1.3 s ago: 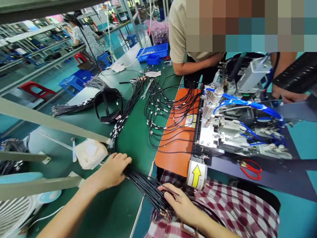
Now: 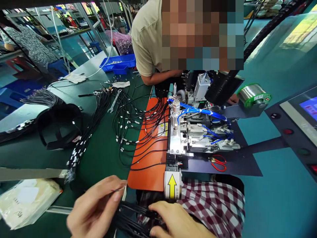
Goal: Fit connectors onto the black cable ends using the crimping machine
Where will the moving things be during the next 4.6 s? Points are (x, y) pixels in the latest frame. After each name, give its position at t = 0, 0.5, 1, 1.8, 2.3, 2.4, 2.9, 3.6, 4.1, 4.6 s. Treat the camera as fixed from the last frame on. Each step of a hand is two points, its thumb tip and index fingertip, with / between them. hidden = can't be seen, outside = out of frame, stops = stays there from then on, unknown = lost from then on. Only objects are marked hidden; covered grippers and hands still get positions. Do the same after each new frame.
bundle of black cables: (72, 172) (73, 175) (72, 177) (72, 177) (72, 177) (72, 177) (79, 172) (77, 159) (75, 158) (88, 153)
single black cable: (123, 163) (123, 163) (123, 163) (119, 174) (110, 191) (117, 196) hidden hidden hidden hidden
left hand: (117, 191)/(123, 185) (155, 189)/(162, 183) (156, 179)/(159, 165) (150, 175)/(155, 169) (127, 186)/(134, 183) (136, 190)/(142, 187) (141, 231)/(149, 196) (134, 185)/(129, 176) (122, 196)/(124, 177) (92, 150)/(91, 147)
right hand: (155, 236)/(148, 209) (161, 234)/(154, 213) (189, 171)/(187, 173) (192, 198)/(191, 200) (180, 208)/(176, 204) (176, 202)/(174, 190) (163, 224)/(158, 202) (125, 213)/(126, 205) unknown

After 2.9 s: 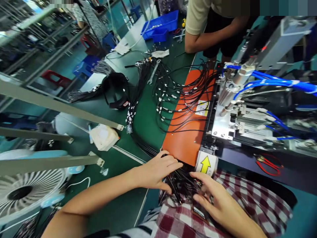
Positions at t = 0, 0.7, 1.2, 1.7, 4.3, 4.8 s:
bundle of black cables: (130, 129) (128, 119) (127, 118) (134, 117) hidden (122, 126)
left hand: (175, 189)/(184, 166) (170, 153)/(165, 144) (160, 157)/(162, 143) (136, 115)/(136, 113) unknown
right hand: (196, 194)/(190, 174) (163, 171)/(163, 165) unknown

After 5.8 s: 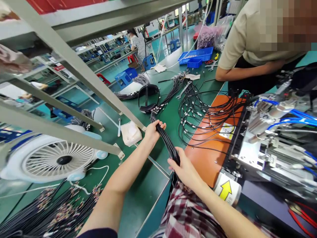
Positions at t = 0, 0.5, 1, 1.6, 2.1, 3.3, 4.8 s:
single black cable: hidden hidden (169, 131) (185, 128) (184, 128) (187, 127) (188, 124)
left hand: (160, 121)/(159, 123) (170, 138)/(168, 142) (194, 158)/(194, 156) (239, 186)/(249, 188) (241, 184)/(236, 185) (242, 179)/(240, 180) (243, 179)/(238, 178)
right hand: (170, 157)/(173, 148) (196, 164)/(198, 162) (219, 172)/(212, 167) (245, 189)/(242, 192) (246, 186)/(244, 191) (240, 180)/(237, 185) (245, 181)/(244, 186)

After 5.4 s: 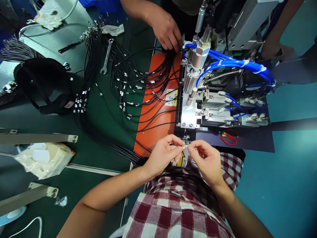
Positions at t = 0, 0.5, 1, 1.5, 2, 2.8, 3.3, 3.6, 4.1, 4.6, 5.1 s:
left hand: (186, 147)/(184, 145) (186, 146)/(182, 144) (187, 147)/(183, 146) (186, 146)/(183, 145) (185, 145)/(181, 144) (185, 146)/(182, 144) (183, 143)/(181, 142) (183, 144)/(180, 144) (188, 157)/(183, 155) (190, 155)/(184, 155) (187, 144)/(182, 146)
right hand: (189, 148)/(189, 151) (191, 147)/(190, 146) (189, 148)/(190, 149) (187, 150)/(186, 150) (188, 148)/(188, 146) (186, 146)/(187, 147) (183, 148)/(182, 149) (182, 145)/(182, 150) (187, 154)/(188, 156) (188, 149)/(189, 155) (183, 149)/(184, 154)

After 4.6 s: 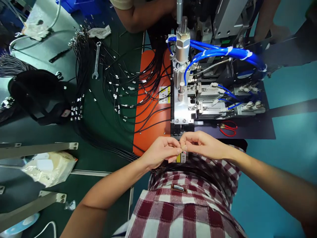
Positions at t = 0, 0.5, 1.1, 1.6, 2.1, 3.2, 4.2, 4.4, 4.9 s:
left hand: (185, 150)/(180, 151) (181, 140)/(177, 142) (181, 146)/(179, 148) (182, 149)/(181, 151) (181, 149)/(180, 150) (184, 150)/(180, 151) (184, 150)/(181, 152) (181, 155)/(182, 156) (181, 143)/(178, 147)
right hand: (183, 145)/(185, 151) (178, 145)/(181, 150) (185, 148)/(184, 150) (184, 147)/(184, 150) (184, 148)/(184, 150) (186, 146)/(187, 149) (183, 151)/(186, 155) (182, 151)/(188, 158) (182, 150)/(182, 154)

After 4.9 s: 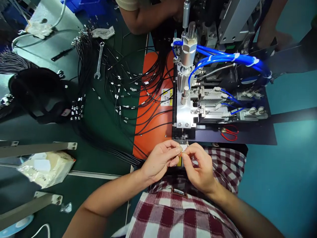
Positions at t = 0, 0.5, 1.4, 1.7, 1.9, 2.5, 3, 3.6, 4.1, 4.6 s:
left hand: (184, 148)/(180, 152) (184, 150)/(182, 151) (185, 150)/(182, 152) (183, 149)/(181, 152) (183, 147)/(179, 151) (184, 153)/(182, 152) (184, 159)/(185, 160) (177, 141)/(186, 138) stops
right hand: (184, 155)/(184, 159) (187, 153)/(186, 156) (185, 153)/(185, 157) (185, 151)/(185, 155) (186, 149)/(184, 150) (184, 151)/(186, 157) (187, 153)/(187, 157) (189, 135)/(191, 140) stops

